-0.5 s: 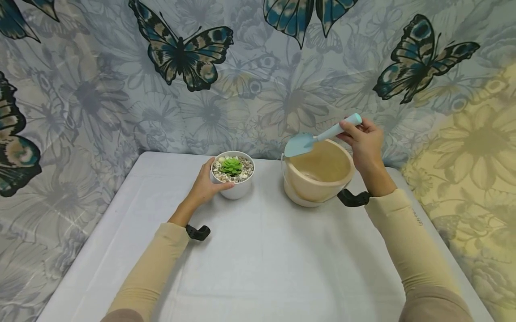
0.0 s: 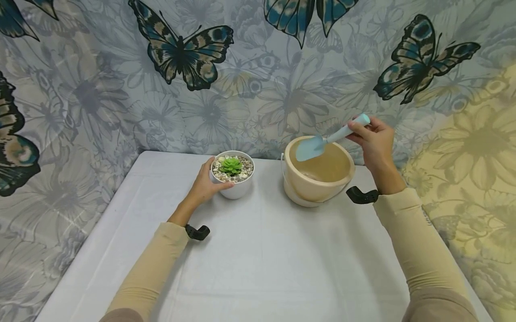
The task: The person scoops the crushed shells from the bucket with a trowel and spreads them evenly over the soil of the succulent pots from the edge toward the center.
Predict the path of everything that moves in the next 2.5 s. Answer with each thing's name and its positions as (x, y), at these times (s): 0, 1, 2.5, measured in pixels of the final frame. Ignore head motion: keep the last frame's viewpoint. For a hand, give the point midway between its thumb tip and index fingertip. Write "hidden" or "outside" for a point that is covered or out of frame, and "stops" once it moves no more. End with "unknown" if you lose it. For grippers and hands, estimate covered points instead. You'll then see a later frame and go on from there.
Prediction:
light blue plastic trowel: (327, 140) (318, 155) (319, 167)
right hand: (358, 120) (337, 137) (343, 149)

